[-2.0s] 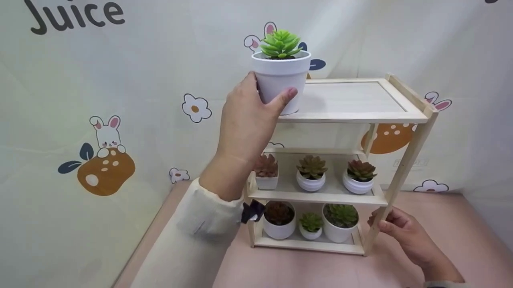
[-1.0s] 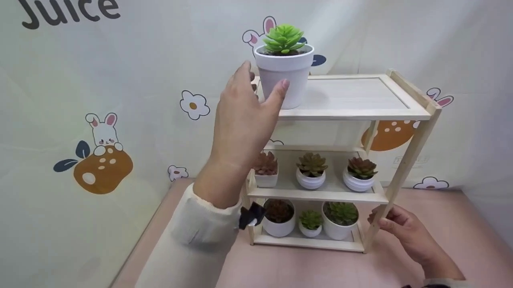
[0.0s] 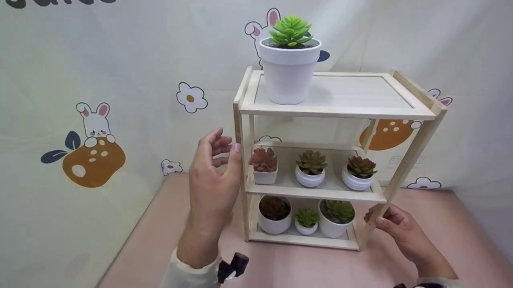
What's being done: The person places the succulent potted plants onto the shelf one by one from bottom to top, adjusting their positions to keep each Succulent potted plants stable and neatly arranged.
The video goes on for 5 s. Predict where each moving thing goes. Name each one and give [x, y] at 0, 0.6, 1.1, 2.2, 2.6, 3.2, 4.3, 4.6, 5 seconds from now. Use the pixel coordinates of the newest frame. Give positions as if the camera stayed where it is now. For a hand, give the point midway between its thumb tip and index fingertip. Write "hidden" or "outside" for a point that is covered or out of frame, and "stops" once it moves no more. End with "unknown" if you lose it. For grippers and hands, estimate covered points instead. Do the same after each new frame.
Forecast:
red succulent in tall white pot: hidden [212, 209] [212, 209] [208, 209] [207, 208] [207, 208] [208, 202] stops
left hand: [227, 141] [200, 180] [196, 191] [205, 210] [204, 210] [204, 209] [206, 202] [205, 199] [207, 198]

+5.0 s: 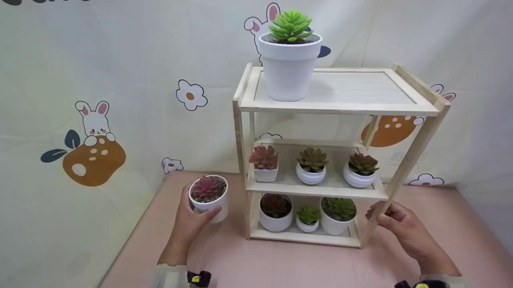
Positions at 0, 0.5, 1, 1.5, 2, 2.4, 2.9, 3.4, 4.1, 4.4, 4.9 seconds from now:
red succulent in tall white pot: [209, 197] [215, 195] [219, 195] [226, 193] [245, 185] [262, 167] [314, 137] [359, 99] [391, 58] [382, 57] [378, 59]
left hand: [208, 195] [214, 195] [218, 195] [225, 194] [243, 186] [261, 166] [311, 131] [351, 94] [385, 54] [378, 52] [374, 53]

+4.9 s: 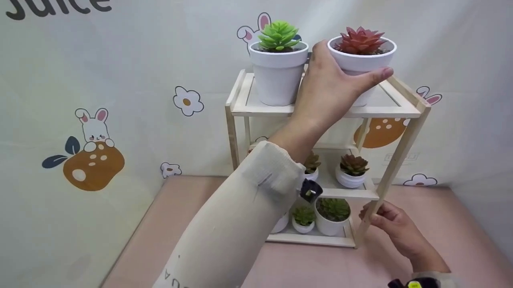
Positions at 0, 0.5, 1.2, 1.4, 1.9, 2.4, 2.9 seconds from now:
left hand: [357, 59] [356, 61] [344, 73] [339, 85] [319, 142] [297, 191] unknown

